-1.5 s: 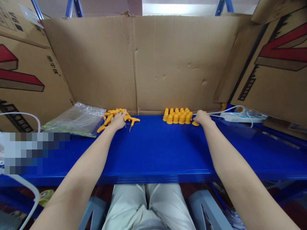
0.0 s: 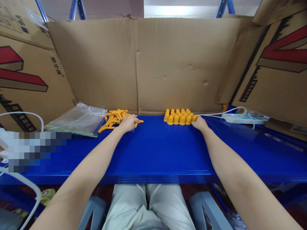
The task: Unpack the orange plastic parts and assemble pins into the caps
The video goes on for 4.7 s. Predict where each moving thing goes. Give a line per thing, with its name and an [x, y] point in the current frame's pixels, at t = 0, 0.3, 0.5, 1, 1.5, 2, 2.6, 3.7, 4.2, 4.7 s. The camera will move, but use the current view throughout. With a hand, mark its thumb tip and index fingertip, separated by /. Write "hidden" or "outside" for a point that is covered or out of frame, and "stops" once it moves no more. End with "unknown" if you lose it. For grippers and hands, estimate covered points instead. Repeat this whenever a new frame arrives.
orange T-handle corkscrew pin: [137, 122] [137, 122] [137, 122] [137, 123] [138, 121] [140, 117] [143, 118] [141, 120] [144, 121] [144, 120]
orange plastic cap: [195, 118] [194, 118] [194, 118] [194, 118] [194, 118] [197, 110] [161, 116] [161, 120] [159, 121] [158, 120]
left hand: [135, 122]/[139, 121] [135, 125]/[141, 123] [135, 124]/[139, 125] [135, 124]/[140, 124] [135, 122]/[139, 122] [137, 118]/[141, 116] [141, 120]/[142, 117] [138, 122]/[139, 120] [142, 122]/[142, 120] [143, 123]/[144, 119]
right hand: [191, 122]/[192, 120] [190, 122]/[192, 119] [190, 122]/[193, 118] [190, 121]/[193, 118] [190, 122]/[193, 119] [194, 113]/[197, 110] [163, 118]/[160, 115] [162, 122]/[159, 120] [160, 123]/[157, 119] [158, 123]/[155, 119]

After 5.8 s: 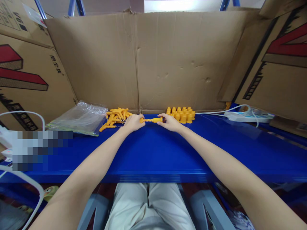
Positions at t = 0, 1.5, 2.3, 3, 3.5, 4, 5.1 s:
right hand: [157, 123]/[156, 117] [160, 116]/[161, 121] [159, 116]/[160, 119] [160, 114]/[161, 121] [160, 118]/[160, 116] [159, 116]/[161, 121] [160, 119]/[158, 118]

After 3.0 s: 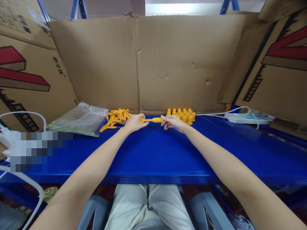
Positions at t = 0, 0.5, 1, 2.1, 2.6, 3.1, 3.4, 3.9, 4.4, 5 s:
orange T-handle corkscrew pin: [145, 120] [145, 119] [145, 120] [145, 120] [145, 120] [145, 120] [145, 119] [149, 119] [161, 115] [163, 115]
right hand: [160, 116]/[162, 122] [160, 119]/[160, 117] [160, 118]/[161, 122] [160, 120]/[159, 119] [160, 120]/[159, 119] [160, 118]/[159, 119] [158, 117]/[159, 117] [155, 126]/[151, 124] [162, 121]/[160, 121] [166, 120]/[165, 120]

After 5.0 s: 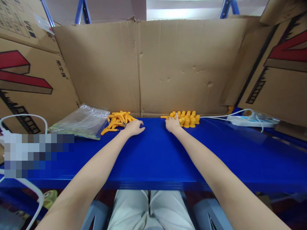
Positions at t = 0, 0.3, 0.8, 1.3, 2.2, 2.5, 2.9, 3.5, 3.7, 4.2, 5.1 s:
orange T-handle corkscrew pin: [130, 118] [130, 118] [135, 122] [136, 121] [138, 111] [139, 107] [140, 111] [141, 115] [141, 115] [148, 122] [148, 122]
orange plastic cap: hidden hidden [174, 125] [168, 126] [165, 126] [165, 123] [162, 126] [161, 126] [161, 125] [161, 125] [159, 121]
left hand: [144, 128]/[143, 126] [144, 127]/[143, 126] [131, 123]/[131, 123] [133, 123]/[130, 123] unknown
right hand: [168, 122]/[166, 122] [167, 120]/[164, 118] [175, 122]/[175, 120] [167, 124]/[170, 123] [164, 126]/[166, 125] [164, 126]/[164, 122] [161, 128]/[157, 124] [159, 128]/[156, 124] [159, 127]/[157, 123] [159, 127]/[157, 123] [161, 124]/[159, 117]

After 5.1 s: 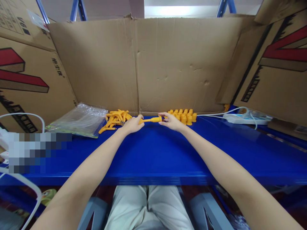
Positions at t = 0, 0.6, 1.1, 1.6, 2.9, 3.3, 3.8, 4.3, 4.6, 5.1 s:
right hand: [159, 122]/[156, 115] [159, 117]/[159, 120] [159, 118]/[162, 123] [160, 112]/[160, 123] [160, 119]/[159, 118] [160, 118]/[158, 119] [159, 116]/[158, 120] [159, 114]/[159, 120] [159, 115]/[161, 121] [158, 115]/[161, 121]

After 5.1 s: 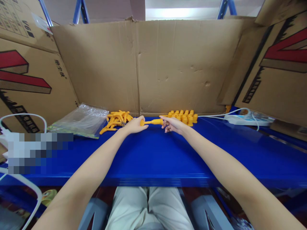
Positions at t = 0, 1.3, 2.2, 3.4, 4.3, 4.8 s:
orange T-handle corkscrew pin: [145, 123] [159, 112] [160, 116] stops
orange plastic cap: [157, 122] [166, 114] [164, 119] stops
orange plastic cap: hidden hidden hidden [177, 123] [167, 123] [166, 122]
left hand: [148, 126]/[144, 123] [143, 125]/[144, 122] [144, 127]/[144, 126] [144, 127]/[145, 127] [132, 122]/[134, 122] unknown
right hand: [159, 116]/[162, 122] [163, 116]/[161, 113] [162, 123]/[162, 119] [176, 116]/[175, 117] [164, 127]/[165, 124] [163, 127]/[164, 123]

